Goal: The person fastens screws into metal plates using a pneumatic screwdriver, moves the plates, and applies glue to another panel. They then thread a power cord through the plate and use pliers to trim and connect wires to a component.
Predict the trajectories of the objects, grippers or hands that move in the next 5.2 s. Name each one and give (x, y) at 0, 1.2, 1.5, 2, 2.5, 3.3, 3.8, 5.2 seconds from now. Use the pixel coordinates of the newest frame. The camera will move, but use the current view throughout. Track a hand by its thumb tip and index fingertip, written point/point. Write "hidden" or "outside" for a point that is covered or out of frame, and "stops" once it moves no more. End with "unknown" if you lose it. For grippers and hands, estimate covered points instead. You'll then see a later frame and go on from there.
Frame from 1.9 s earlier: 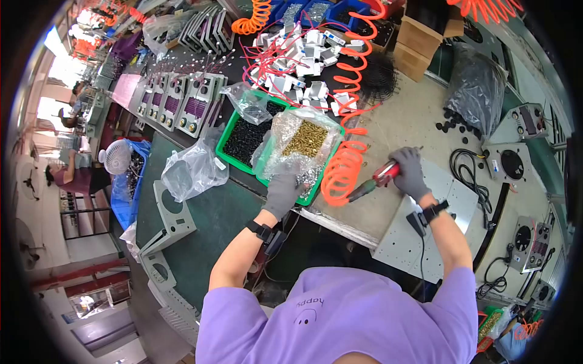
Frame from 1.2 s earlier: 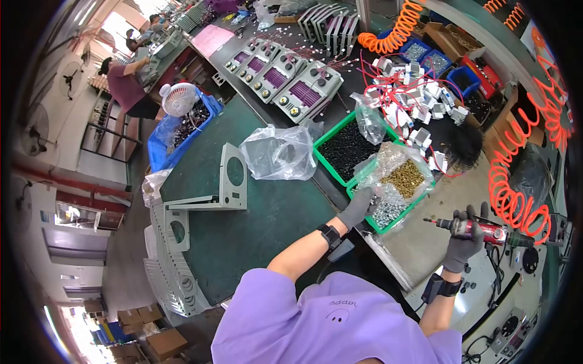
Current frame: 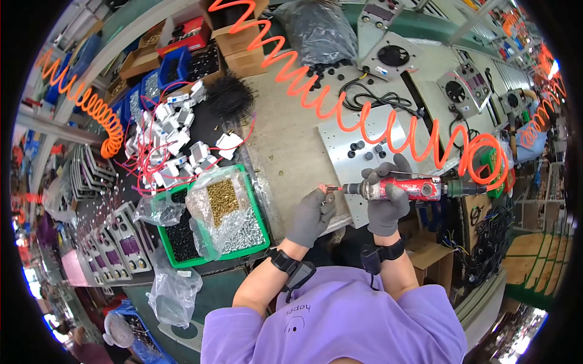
red pneumatic screwdriver: (410, 188) (448, 190) (462, 189) (469, 196) (459, 195) (446, 194) (463, 190) (444, 215)
round black rubber foot: hidden (400, 150) (392, 153) (414, 179) hidden hidden hidden (418, 187)
round black rubber foot: (351, 155) (351, 155) (351, 155) (351, 155) (351, 155) (351, 155) (351, 155) (390, 196)
handful of small silver screws: (326, 194) (396, 181) hidden hidden hidden hidden (397, 182) hidden
left hand: (321, 186)/(331, 188) (394, 172)/(397, 171) (390, 162)/(387, 152) (408, 182)/(407, 178) (418, 190)/(418, 183) (416, 187)/(416, 182) (396, 177)/(399, 184) (389, 199)/(389, 194)
right hand: (394, 189)/(398, 154) (446, 184)/(444, 172) (460, 185)/(461, 174) (458, 190)/(460, 179) (447, 185)/(450, 177) (427, 183)/(430, 178) (453, 186)/(456, 174) (432, 206)/(435, 197)

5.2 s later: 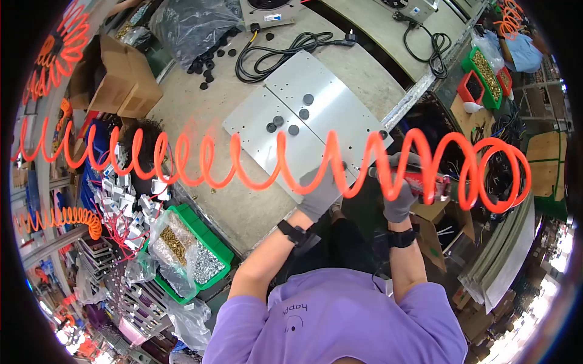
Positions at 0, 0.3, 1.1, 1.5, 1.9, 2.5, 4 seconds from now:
red pneumatic screwdriver: (419, 182) (416, 182) (387, 170) (416, 179) (408, 178) (390, 176) (415, 197)
round black rubber foot: (293, 130) (293, 130) (293, 130) (293, 130) (293, 130) (293, 130) (348, 183)
handful of small silver screws: hidden hidden hidden (326, 182) (314, 185) (302, 188) hidden
left hand: (340, 173)/(338, 167) (354, 174)/(352, 167) (336, 168)/(342, 164) (325, 167)/(333, 166) (315, 175)/(319, 169) (298, 172)/(307, 171) (341, 182)/(339, 174)
right hand: (395, 174)/(398, 157) (381, 172)/(388, 156) (361, 167)/(369, 153) (382, 176)/(385, 157) (390, 175)/(387, 151) (379, 173)/(380, 149) (379, 188)/(386, 168)

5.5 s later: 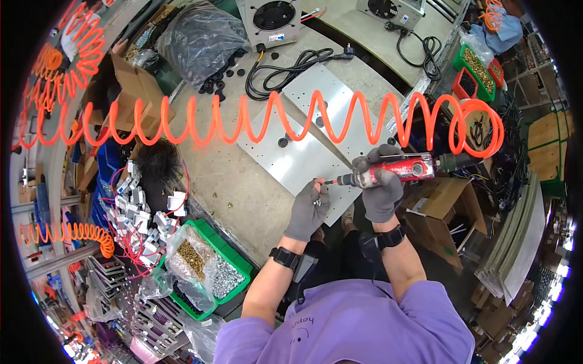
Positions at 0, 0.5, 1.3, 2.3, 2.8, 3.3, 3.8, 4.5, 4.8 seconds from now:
red pneumatic screwdriver: (398, 169) (382, 166) (401, 173) (346, 224) (344, 211) (422, 111) (393, 35) (381, 34) (380, 28)
round black rubber foot: (282, 143) (282, 143) (284, 144) hidden hidden (324, 215) stops
round black rubber foot: (323, 106) (323, 106) (323, 106) (323, 106) (323, 106) (323, 106) (322, 102) (321, 98) (314, 89)
handful of small silver screws: (318, 199) (313, 196) hidden hidden hidden (308, 157) (330, 101) hidden hidden
left hand: (317, 187)/(322, 181) (308, 181)/(316, 181) (286, 150)/(279, 143) (323, 223)/(320, 217) (319, 222)/(319, 211) (306, 145)/(314, 141) (319, 88)/(331, 88) (321, 99)/(314, 98) (317, 94)/(305, 92)
right hand: (383, 174)/(384, 150) (370, 169)/(371, 146) (385, 176)/(386, 154) (326, 226)/(324, 214) (324, 226)/(325, 211) (406, 113)/(395, 92) (384, 40)/(373, 26) (372, 34)/(362, 26) (367, 33)/(358, 23)

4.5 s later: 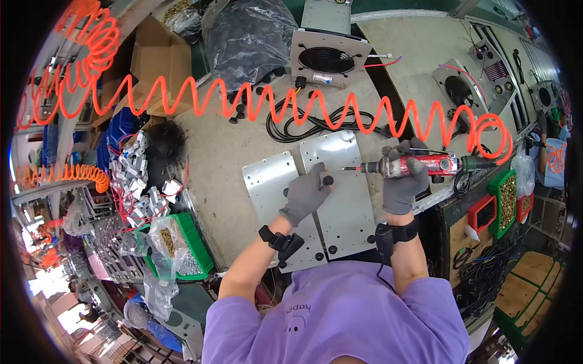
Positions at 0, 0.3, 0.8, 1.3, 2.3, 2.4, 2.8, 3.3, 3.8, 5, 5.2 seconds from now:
red pneumatic screwdriver: (424, 165) (428, 158) (417, 146) (398, 138) (391, 137) (390, 147) (358, 161) (351, 164) (366, 157) (349, 141) (336, 140)
round black rubber foot: (328, 180) (328, 165) (348, 145) (349, 140) (337, 147) (337, 147) hidden hidden hidden hidden hidden
round black rubber foot: (317, 195) (317, 195) hidden hidden hidden hidden hidden hidden (304, 187) (306, 152) (305, 152)
handful of small silver screws: hidden hidden hidden hidden (307, 176) (306, 177) (298, 187) (291, 193) hidden hidden hidden
left hand: (328, 180)/(324, 173) (330, 167)/(321, 157) (349, 152)/(344, 141) (350, 149)/(344, 139) (306, 165)/(317, 163) (301, 166)/(312, 162) (289, 178)/(297, 173) (280, 181)/(291, 176) (309, 196)/(303, 190) (307, 159)/(303, 152) (306, 158)/(303, 151)
right hand: (414, 162)/(413, 138) (409, 157)/(412, 132) (375, 141)/(379, 126) (359, 139)/(364, 125) (362, 141)/(360, 124) (363, 151)/(361, 128) (341, 167)/(337, 138) (334, 167)/(331, 141) (349, 161)/(348, 132) (310, 150)/(310, 145) (304, 151)/(304, 145)

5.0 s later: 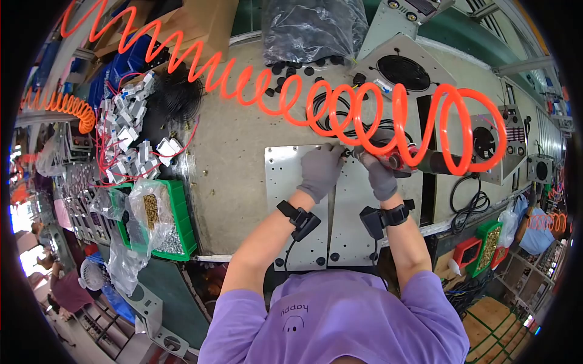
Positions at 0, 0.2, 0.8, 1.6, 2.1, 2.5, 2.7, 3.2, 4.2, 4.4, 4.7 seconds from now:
red pneumatic screwdriver: (403, 159) (387, 153) (384, 151) (386, 180) (397, 173) (405, 172) (403, 171) (371, 162) (362, 157) (374, 170) (359, 176)
round black rubber foot: hidden hidden hidden hidden (313, 171) (317, 163) stops
handful of small silver screws: hidden hidden (298, 178) (304, 193) hidden hidden hidden hidden (290, 180) (291, 182) (284, 183)
left hand: (342, 160)/(339, 151) (341, 159)/(340, 150) (295, 161)/(305, 159) (299, 176)/(309, 171) (305, 186)/(295, 175) (320, 167)/(310, 156) (315, 162)/(305, 151) (319, 165)/(315, 155) (285, 165)/(297, 161) (284, 164)/(295, 164) (275, 161)/(286, 178)
right hand: (361, 155)/(361, 149) (349, 153)/(351, 147) (350, 153)/(351, 144) (364, 183)/(367, 151) (380, 172)/(386, 143) (387, 171)/(394, 141) (375, 170)/(378, 146) (332, 160)/(331, 152) (326, 159)/(323, 153) (333, 169)/(332, 152) (330, 179)/(336, 144)

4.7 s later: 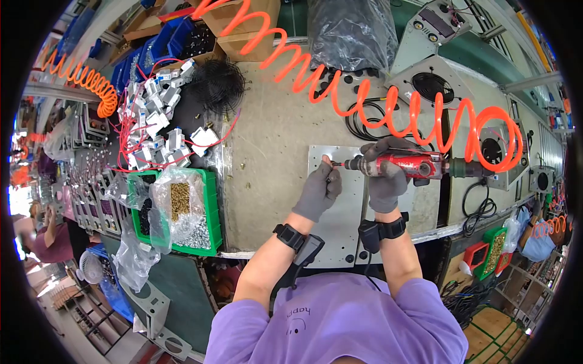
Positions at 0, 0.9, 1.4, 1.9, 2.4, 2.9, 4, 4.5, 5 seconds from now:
red pneumatic screwdriver: (412, 166) (429, 173) (403, 169) (364, 161) (343, 153) (344, 147) (307, 252) (307, 255) (328, 250)
round black rubber foot: hidden (313, 92) (310, 118) (312, 156) (311, 156) (303, 159) stops
handful of small silver screws: (329, 177) hidden hidden hidden hidden (278, 187) (191, 243) hidden hidden
left hand: (321, 156)/(332, 173) (317, 91)/(309, 86) (309, 127)/(306, 118) (315, 163)/(311, 152) (312, 165)/(309, 155) (283, 189)/(285, 179) (199, 248)/(199, 244) (248, 186)/(237, 169) (250, 171)/(253, 166)
right hand: (388, 167)/(393, 140) (416, 169)/(422, 148) (379, 166)/(382, 146) (335, 156)/(331, 147) (309, 154)/(311, 151) (314, 154)/(315, 145) (303, 238)/(293, 228) (305, 236)/(298, 247) (319, 266)/(318, 254)

